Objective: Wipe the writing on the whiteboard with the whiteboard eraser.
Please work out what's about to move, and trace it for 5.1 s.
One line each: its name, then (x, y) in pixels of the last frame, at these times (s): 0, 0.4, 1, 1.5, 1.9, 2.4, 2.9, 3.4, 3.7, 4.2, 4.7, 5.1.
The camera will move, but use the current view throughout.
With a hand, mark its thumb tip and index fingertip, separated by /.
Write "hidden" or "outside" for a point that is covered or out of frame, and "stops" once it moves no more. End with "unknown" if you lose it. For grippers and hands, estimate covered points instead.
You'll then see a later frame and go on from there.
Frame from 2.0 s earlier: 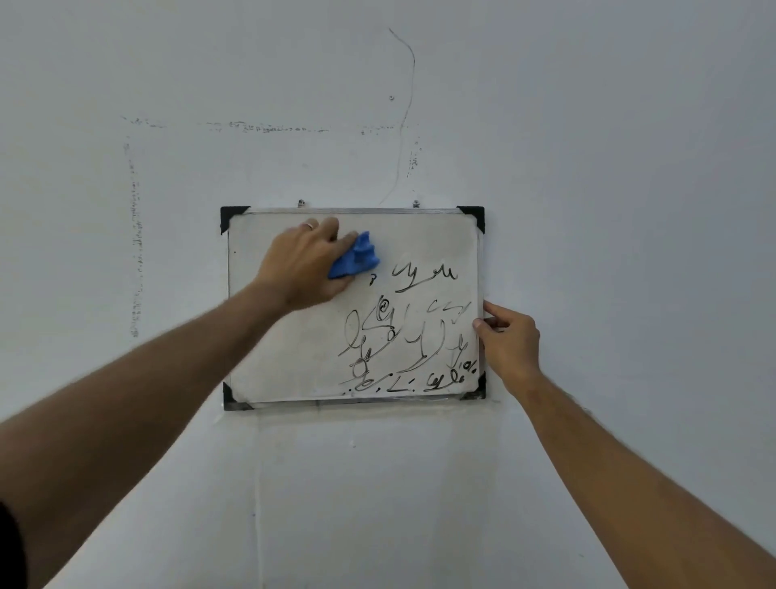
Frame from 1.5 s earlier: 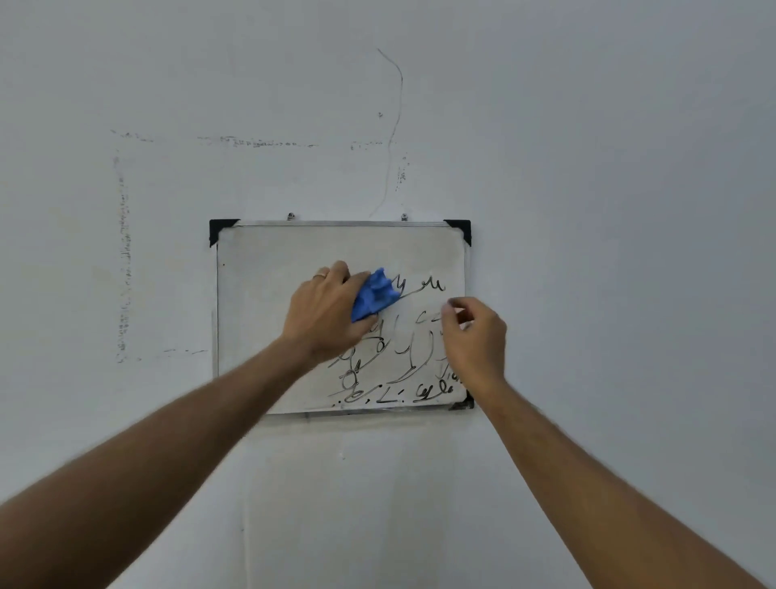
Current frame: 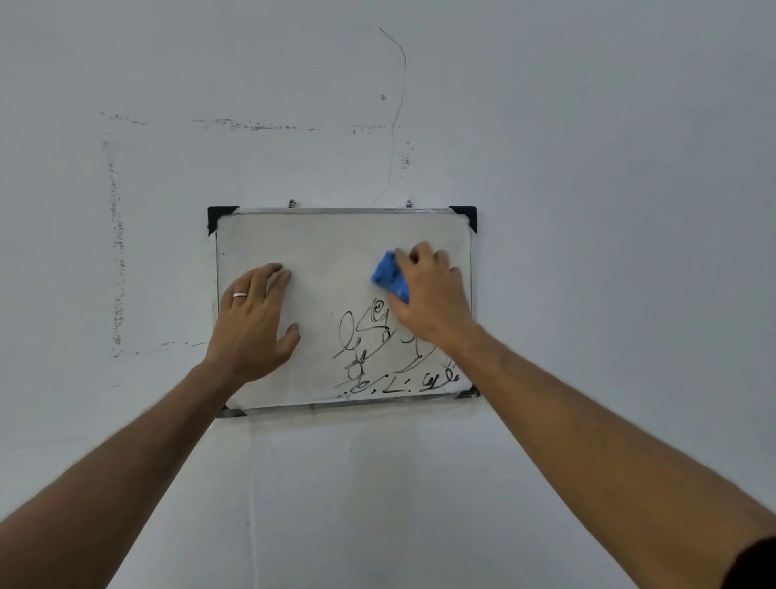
blue whiteboard eraser: (393, 277) (420, 279) (447, 264) (463, 279) (457, 305) (457, 322) (463, 327) (470, 358) (470, 377) (463, 378) (461, 377) (441, 372)
left hand: (296, 327)/(282, 278) (293, 331)/(281, 280) (291, 332)/(281, 283) (287, 345)/(280, 294) (290, 350)/(282, 295) (293, 353)/(281, 296) (292, 366)/(288, 318) (276, 369)/(256, 313) stops
right hand: (391, 294)/(402, 254) (418, 294)/(422, 253) (445, 281)/(453, 243) (464, 294)/(460, 255) (459, 322)/(456, 282) (460, 339)/(451, 299) (466, 347)/(458, 308) (479, 376)/(464, 338) (482, 398)/(462, 360) (469, 399)/(457, 358) (461, 396)/(457, 356) (449, 391)/(440, 350)

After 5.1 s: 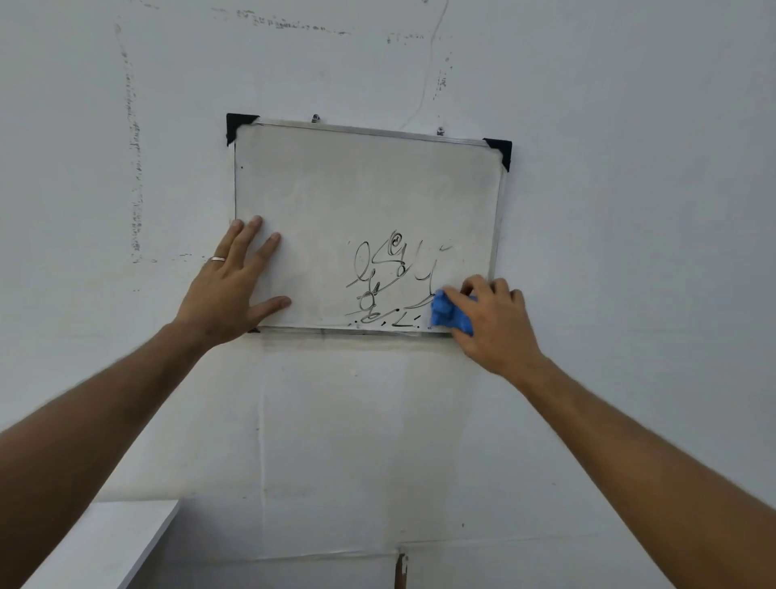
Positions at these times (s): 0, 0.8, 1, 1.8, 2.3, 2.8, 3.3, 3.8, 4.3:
blue whiteboard eraser: (452, 312) (451, 305) (442, 281) (440, 263) (433, 239) (439, 239) (434, 291) (417, 314) (456, 320)
right hand: (458, 331)/(454, 291) (456, 323)/(447, 284) (449, 297)/(444, 259) (445, 280)/(445, 241) (433, 259)/(438, 221) (441, 259)/(444, 221) (440, 312)/(433, 272) (427, 334)/(415, 298) (464, 341)/(453, 301)

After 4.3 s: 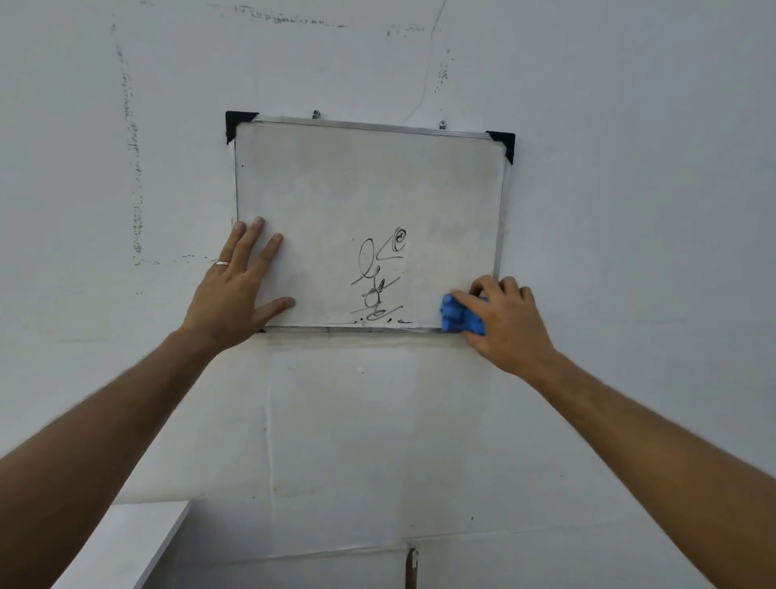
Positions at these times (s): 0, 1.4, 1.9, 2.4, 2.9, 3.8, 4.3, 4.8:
blue whiteboard eraser: (462, 315) (420, 259) (419, 246) (413, 258) (407, 275) (417, 229) (409, 268) (376, 279)
right hand: (470, 335)/(458, 296) (427, 281)/(428, 240) (422, 261)/(420, 221) (422, 270)/(410, 232) (414, 290)/(400, 252) (419, 247)/(423, 209) (415, 281)/(407, 242) (384, 295)/(373, 255)

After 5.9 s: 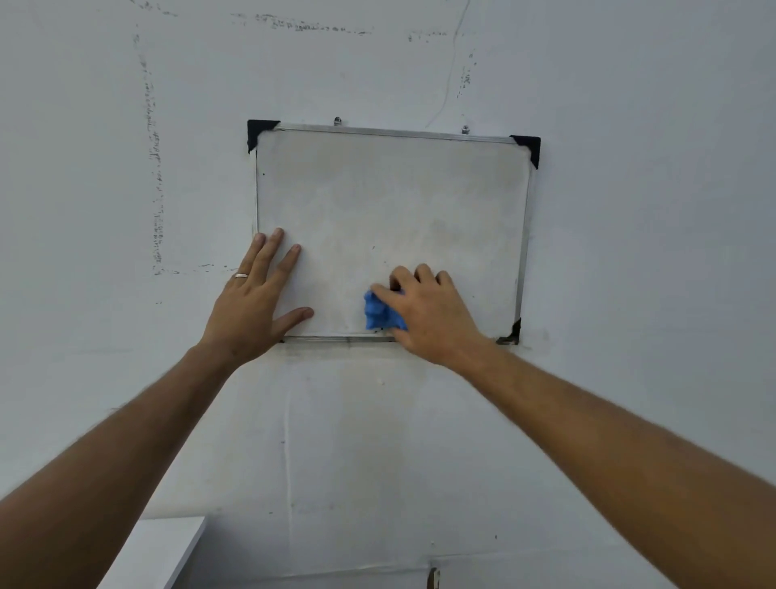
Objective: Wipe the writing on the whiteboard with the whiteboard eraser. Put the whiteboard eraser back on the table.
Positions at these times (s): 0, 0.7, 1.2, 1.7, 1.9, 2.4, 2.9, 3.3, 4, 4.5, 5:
blue whiteboard eraser: (386, 311) (379, 321) (381, 323) (372, 322) (390, 324) (372, 319) (350, 277) (386, 173) (297, 285) (383, 214) (279, 302)
left hand: (310, 305)/(292, 243) (309, 305)/(290, 246) (310, 306)/(289, 248) (310, 305)/(290, 247) (309, 305)/(290, 247) (310, 306)/(290, 248) (293, 290)/(285, 248) (252, 257)/(253, 217) (246, 277)/(248, 231) (243, 281)/(250, 233) (219, 284)/(247, 258)
right hand: (396, 327)/(383, 288) (389, 343)/(380, 303) (391, 347)/(383, 307) (382, 346)/(375, 305) (401, 343)/(391, 304) (380, 336)/(371, 297) (358, 300)/(357, 257) (371, 191)/(401, 170) (308, 306)/(312, 268) (374, 232)/(393, 200) (286, 323)/(286, 282)

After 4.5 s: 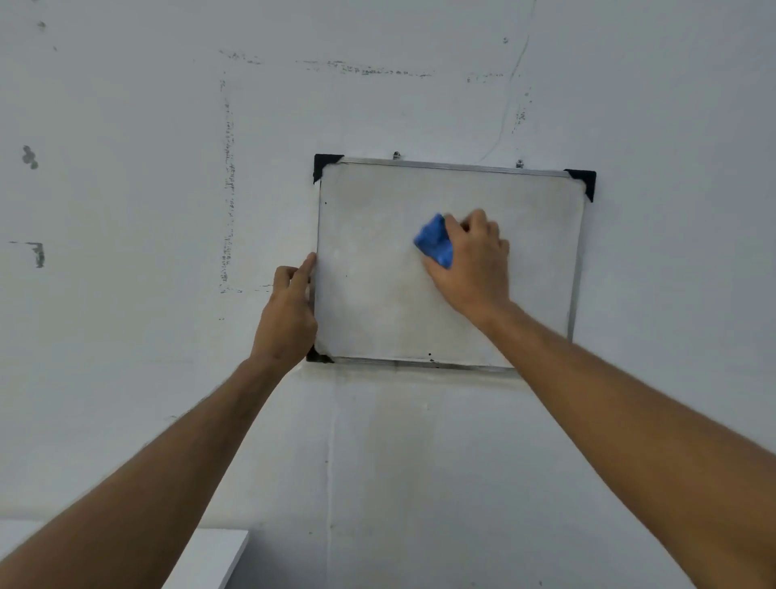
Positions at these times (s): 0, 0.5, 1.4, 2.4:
blue whiteboard eraser: (436, 242) (333, 324) (393, 346) (168, 558)
left hand: (300, 302)/(309, 256) (278, 304)/(304, 280) (399, 363)/(382, 353) (174, 577)/(130, 577)
right hand: (427, 259)/(446, 229) (338, 344)/(340, 304) (414, 327)/(407, 311) (196, 542)/(182, 534)

